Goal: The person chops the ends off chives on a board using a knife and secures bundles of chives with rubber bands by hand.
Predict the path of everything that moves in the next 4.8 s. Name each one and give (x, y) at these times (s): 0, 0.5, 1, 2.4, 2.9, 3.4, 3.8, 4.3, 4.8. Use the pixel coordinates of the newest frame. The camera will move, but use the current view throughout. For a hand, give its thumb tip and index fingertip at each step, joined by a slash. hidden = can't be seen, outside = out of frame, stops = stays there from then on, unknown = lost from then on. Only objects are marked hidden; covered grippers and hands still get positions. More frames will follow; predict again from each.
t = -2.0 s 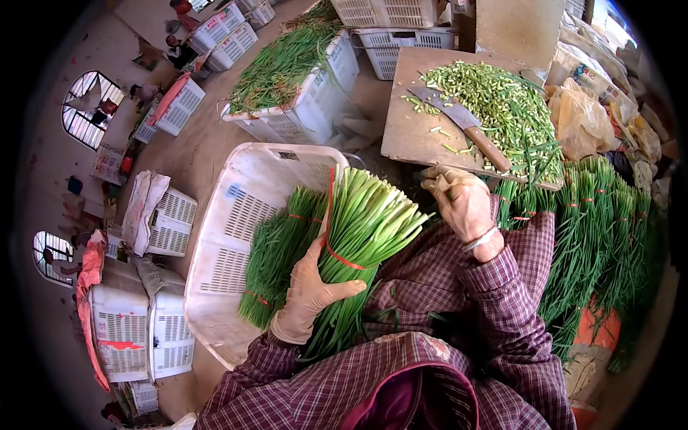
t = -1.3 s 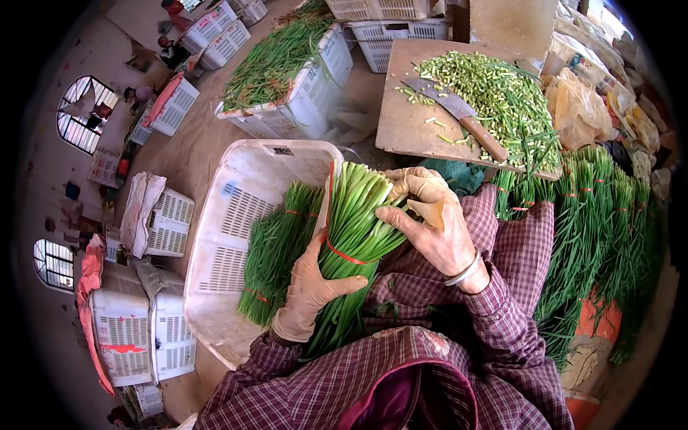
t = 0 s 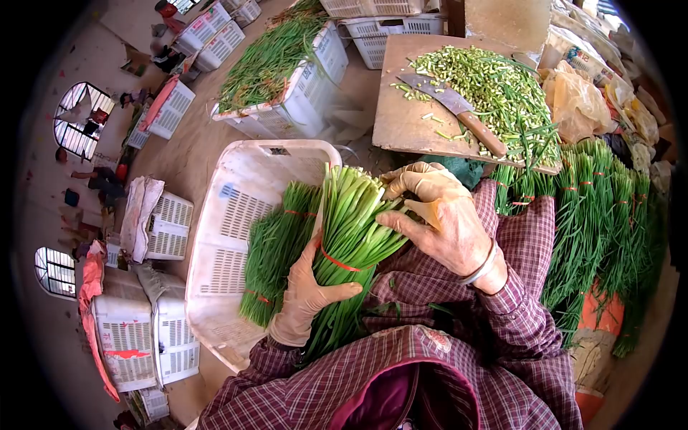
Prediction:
chive bundle with red tie: (346, 256) (351, 255) (338, 265) (325, 273) (323, 271) (325, 270) (327, 241) (382, 223) (381, 226)
left hand: (361, 288)/(332, 229) (365, 291)/(339, 227) (333, 302)/(328, 240) (317, 294)/(329, 248) (316, 286)/(330, 243) (314, 287)/(329, 244) (312, 261)/(320, 218) (336, 237)/(317, 186) (398, 256)/(354, 148)
right hand: (386, 222)/(397, 209) (390, 206)/(399, 204) (488, 120)/(482, 101) (376, 206)/(380, 198) (395, 212)/(402, 203) (436, 154)/(440, 151) (444, 183)/(465, 121) (416, 202)/(401, 196) (412, 213)/(406, 197)

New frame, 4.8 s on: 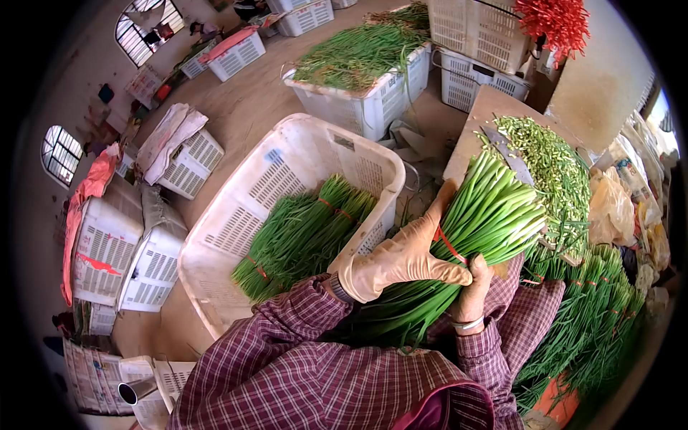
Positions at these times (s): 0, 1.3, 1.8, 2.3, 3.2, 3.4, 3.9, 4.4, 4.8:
chive bundle with red tie: (443, 256) (263, 208) (306, 214) (299, 215) hidden hidden hidden (512, 273) hidden
chive bundle with red tie: hidden hidden hidden hidden (506, 271) (505, 268) (531, 315) (583, 318) (665, 193)
left hand: (464, 288)/(449, 180) (269, 198)/(253, 169) (310, 199)/(301, 181) (308, 199)/(297, 183) (294, 256)/(278, 239) (298, 246)/(283, 232) (408, 205)/(404, 178) (558, 293)/(573, 238) (656, 216)/(657, 151)
right hand: (472, 255)/(462, 238) (409, 227)/(416, 225) (418, 204)/(420, 198) (438, 206)/(443, 191) (506, 258)/(522, 265) (503, 260)/(521, 265) (519, 333)/(548, 326) (570, 326)/(591, 325) unknown

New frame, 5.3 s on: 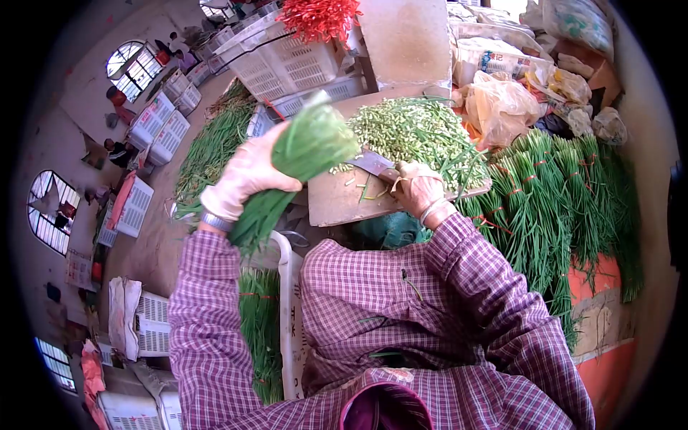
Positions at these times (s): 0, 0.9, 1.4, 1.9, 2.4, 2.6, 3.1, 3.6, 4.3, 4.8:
chive bundle with red tie: (285, 172) (302, 195) (299, 196) (304, 193) (304, 195) (302, 191) (300, 193) (290, 211) (229, 248) (209, 271)
wooden-handled knife: (385, 170) (400, 170) (391, 179) (392, 175) (375, 160) (368, 160) (372, 147) (367, 174) stops
left hand: (299, 187)/(300, 123) (365, 192)/(338, 141) (363, 191)/(345, 150) (365, 186)/(351, 158) (369, 190)/(354, 160) (362, 188)/(350, 159) (364, 189)/(345, 140) (347, 233)/(339, 218) (215, 262)/(227, 236) (193, 284)/(204, 255)
right hand: (395, 183)/(401, 174) (417, 206)/(420, 193) (411, 212)/(418, 207) (411, 202)/(420, 199) (383, 181)/(388, 182) (379, 185)/(381, 183) (388, 155)/(385, 150) (333, 192)/(299, 167) (342, 256)/(313, 238) (314, 254)/(307, 247)

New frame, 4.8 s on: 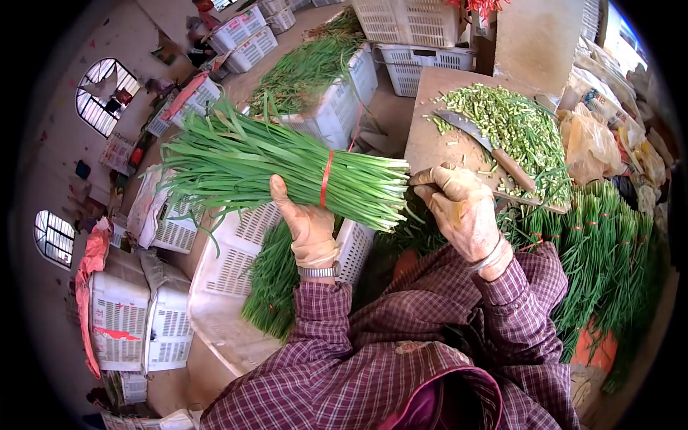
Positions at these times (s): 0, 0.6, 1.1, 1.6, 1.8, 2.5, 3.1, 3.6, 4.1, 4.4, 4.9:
chive bundle with red tie: (290, 174) (293, 176) (297, 177) (298, 176) (299, 175) (313, 167) (324, 163) (341, 157) (351, 237) (352, 243) (360, 243)
left hand: (269, 181)/(288, 156) (268, 190)/(291, 148) (271, 198)/(293, 147) (282, 199)/(299, 148) (283, 197)/(301, 147) (301, 181)/(318, 157) (335, 190)/(340, 166) (356, 198)/(354, 169) (340, 271)/(354, 246) (342, 277)/(356, 257) (348, 286)/(359, 265)
right hand: (426, 196)/(423, 185) (405, 230)/(403, 219) (410, 217)/(408, 195) (421, 221)/(414, 205) (420, 213)/(420, 202) (423, 202)/(421, 197) (398, 182)/(403, 180) (372, 150)/(383, 151) (387, 235)/(371, 231) (388, 240)/(370, 240) (472, 183)/(441, 180)

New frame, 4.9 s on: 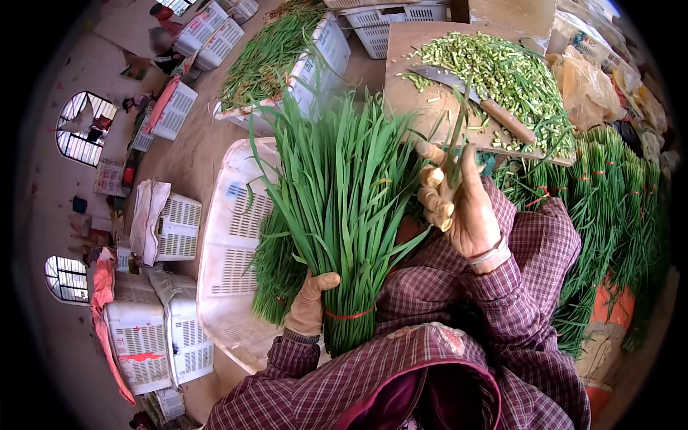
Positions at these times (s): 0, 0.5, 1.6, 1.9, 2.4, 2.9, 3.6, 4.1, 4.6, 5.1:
chive bundle with red tie: (344, 228) (344, 226) (346, 224) (346, 227) (350, 226) (354, 224) (350, 222) (348, 231) (330, 180) (383, 169)
left hand: (337, 278)/(348, 251) (337, 279)/(348, 253) (346, 275)/(350, 247) (347, 278)/(349, 251) (350, 283)/(352, 255) (350, 284)/(348, 246) (339, 272)/(345, 248) (329, 266)/(342, 243) (332, 202)/(324, 167) (331, 198)/(372, 183)
right hand: (457, 145)/(420, 146) (381, 189)/(391, 185) (397, 211)/(399, 209) (367, 242)/(383, 238) (445, 149)/(440, 160) (398, 175)/(406, 169) (376, 191)/(380, 147) (395, 238)/(406, 224) (373, 264)/(390, 190) (387, 227)/(375, 204)

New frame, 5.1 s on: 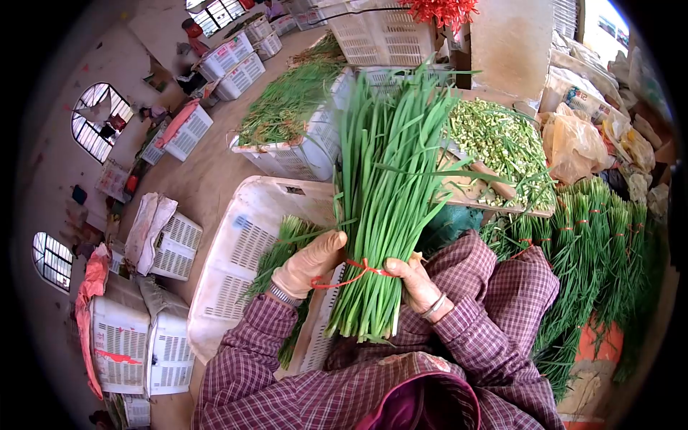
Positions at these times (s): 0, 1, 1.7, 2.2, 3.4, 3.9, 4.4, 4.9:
chive bundle with red tie: (385, 215) (356, 260) (358, 258) (374, 262) (353, 271) (347, 267) (349, 275) (351, 276)
left hand: (344, 231)/(375, 226) (351, 271)/(348, 253) (360, 272)/(355, 251) (377, 280)/(368, 249) (337, 281)/(335, 267) (340, 287)/(334, 269) (329, 284)/(329, 269) (330, 284)/(333, 271)
right hand: (383, 262)/(375, 245) (394, 246)/(393, 249) (384, 256)/(389, 250) (432, 215)/(433, 198) (410, 272)/(415, 257) (373, 278)/(378, 268) (390, 278)/(391, 267) (401, 246)/(399, 243)

